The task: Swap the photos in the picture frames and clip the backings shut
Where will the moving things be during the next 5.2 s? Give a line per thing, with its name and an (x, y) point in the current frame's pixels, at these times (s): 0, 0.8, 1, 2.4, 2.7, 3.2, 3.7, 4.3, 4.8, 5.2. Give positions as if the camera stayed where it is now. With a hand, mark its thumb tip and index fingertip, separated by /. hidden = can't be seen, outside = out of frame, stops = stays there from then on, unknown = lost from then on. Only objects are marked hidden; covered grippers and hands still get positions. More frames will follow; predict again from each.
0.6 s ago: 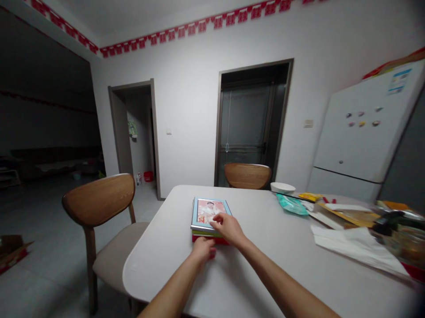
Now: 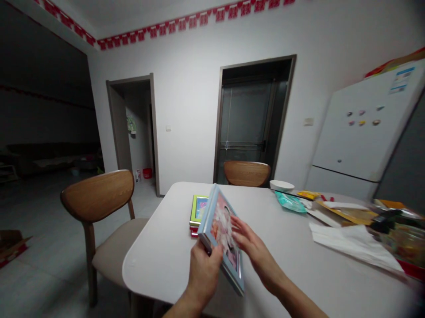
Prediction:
light blue picture frame: (222, 237) (227, 283) (224, 275) (219, 275) (221, 276) (221, 275) (221, 275) (224, 275) (230, 272) (233, 270)
brown backing board with stand: hidden (226, 278) (224, 273) (216, 274) (219, 275) (219, 270) (220, 269) (174, 257) (170, 266) (163, 265)
pink portrait photo with cream back: (224, 235) hidden hidden hidden hidden hidden hidden (224, 273) (230, 270) (214, 248)
left hand: (222, 242)/(219, 230) outside/(249, 315) outside/(243, 300) (195, 283)/(198, 257) (195, 283)/(198, 257) (196, 284)/(199, 257) (199, 280)/(198, 256) (160, 251)/(161, 245) (169, 267)/(168, 246) (220, 277)/(223, 248)
right hand: (232, 232)/(228, 218) (246, 270)/(241, 252) (245, 268)/(239, 254) (212, 240)/(211, 242) (213, 243)/(210, 239) (226, 303)/(219, 293) (229, 279)/(219, 260) (236, 257)/(235, 243) (247, 258)/(237, 250) (242, 247)/(237, 236)

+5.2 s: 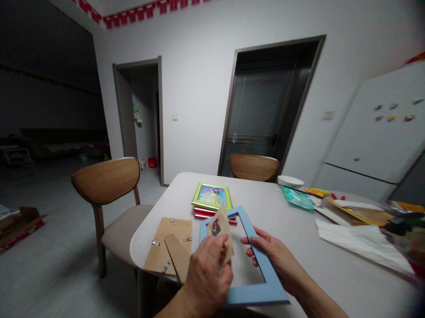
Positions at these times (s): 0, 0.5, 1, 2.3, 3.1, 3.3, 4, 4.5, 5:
light blue picture frame: (239, 256) (241, 268) (235, 264) (235, 264) (235, 264) (235, 264) (235, 264) (230, 258) (229, 259)
brown backing board with stand: (170, 248) (170, 248) (170, 248) (170, 248) (170, 248) (173, 245) (229, 258) (232, 256) (233, 256)
pink portrait photo with cream back: (220, 235) (200, 257) (201, 254) (236, 261) (237, 261) (237, 261) hidden hidden hidden
left hand: (225, 261)/(230, 236) (181, 269)/(179, 254) (194, 288)/(208, 265) outside/(235, 290) (155, 279)/(162, 253) (156, 275)/(162, 253) (228, 296)/(228, 272) (229, 315)/(227, 278) (224, 310)/(224, 285)
right hand: (248, 236)/(242, 225) (260, 255)/(259, 247) (238, 256)/(233, 250) (249, 246)/(244, 236) (194, 262)/(193, 252) (178, 272)/(182, 255) (259, 290)/(250, 272) (249, 282)/(241, 270) (244, 255)/(241, 251)

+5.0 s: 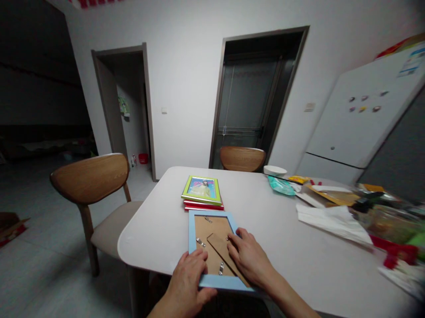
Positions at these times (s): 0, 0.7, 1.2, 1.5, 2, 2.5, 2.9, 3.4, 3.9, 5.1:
light blue picture frame: (216, 247) (217, 245) (216, 244) (216, 246) (216, 248) (216, 249) (218, 250) (238, 222) (282, 238) (281, 244)
brown backing board with stand: (216, 246) (215, 242) (214, 241) (214, 238) (210, 245) (210, 247) (215, 249) (237, 218) hidden hidden
left hand: (211, 295)/(211, 272) (211, 292)/(210, 269) (209, 292)/(209, 272) (209, 295)/(210, 268) (208, 297)/(208, 267) (208, 297)/(209, 264) (220, 306)/(218, 275) (245, 263)/(237, 258) (272, 272)/(257, 233) (195, 205)/(192, 200)
right hand: (230, 242)/(227, 239) (228, 273)/(217, 267) (224, 278)/(214, 264) (205, 242)/(199, 241) (205, 237)/(200, 234) (209, 217)/(211, 220) (214, 213)/(214, 218) (236, 233)/(225, 232) (293, 228)/(288, 222) (223, 194)/(223, 192)

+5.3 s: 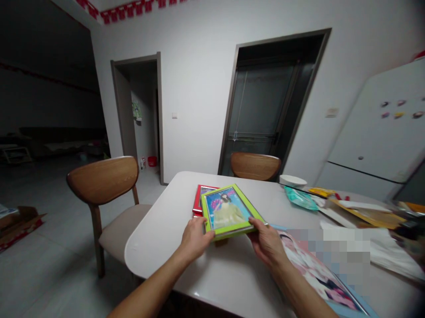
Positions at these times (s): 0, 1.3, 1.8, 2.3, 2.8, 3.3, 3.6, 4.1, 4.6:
lime green picture frame: (229, 211) (229, 266) (227, 268) (223, 267) (225, 265) (226, 266) stops
left hand: (213, 232)/(209, 220) (197, 260)/(197, 237) (201, 271)/(197, 241) stops
right hand: (248, 214)/(247, 214) (204, 310)/(190, 282) (245, 256)/(239, 255) (207, 258)/(206, 262) (205, 250)/(204, 255) (215, 230)/(213, 232) (218, 238)/(214, 228) (240, 294)/(226, 286) (236, 297)/(227, 295)

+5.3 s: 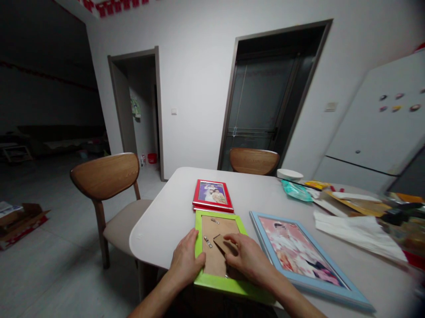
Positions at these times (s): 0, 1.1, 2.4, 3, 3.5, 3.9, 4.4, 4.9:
lime green picture frame: (226, 252) (230, 261) (234, 250) (236, 250) (233, 252) stops
brown backing board with stand: (224, 247) (220, 240) (162, 236) stops
blue photo of woman in yellow dress: hidden hidden (233, 248) (206, 229) (196, 242) (195, 242) (196, 242) (190, 211)
left hand: (201, 254)/(197, 231) (208, 243)/(207, 234) (226, 278)/(217, 238) (205, 242)/(203, 217) (178, 259)/(177, 236) (185, 274)/(190, 247) (192, 275)/(203, 249) (178, 222)/(182, 213)
right hand: (231, 253)/(223, 238) (231, 246)/(222, 232) (252, 238)/(253, 219) (250, 233)/(250, 216) (250, 242)/(246, 233) (249, 243)/(243, 235) (245, 247)/(241, 238) (227, 243)/(220, 235)

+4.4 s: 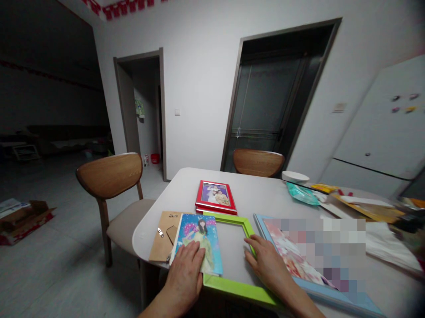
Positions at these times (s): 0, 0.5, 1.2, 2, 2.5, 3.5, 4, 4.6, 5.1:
brown backing board with stand: (165, 237) (165, 237) (165, 237) (165, 237) (165, 237) (165, 237) (173, 236) (195, 235) (231, 250)
blue photo of woman in yellow dress: (199, 243) (194, 212) (245, 250) (237, 247) (236, 246) (229, 249) (233, 253) (233, 253) hidden
left hand: (194, 276)/(206, 251) (181, 222)/(185, 214) (222, 281)/(221, 253) (223, 304)/(224, 263) (223, 302)/(227, 266) (217, 302)/(226, 280) (166, 266)/(165, 244) (191, 264)/(195, 247) (227, 285)/(225, 273)
right hand: (249, 250)/(245, 240) (230, 246)/(223, 237) (254, 236)/(244, 224) (246, 233)/(240, 226) (245, 231)/(242, 225) (220, 249)/(215, 244) (179, 261)/(181, 240) (221, 257)/(211, 242) (247, 269)/(238, 255)

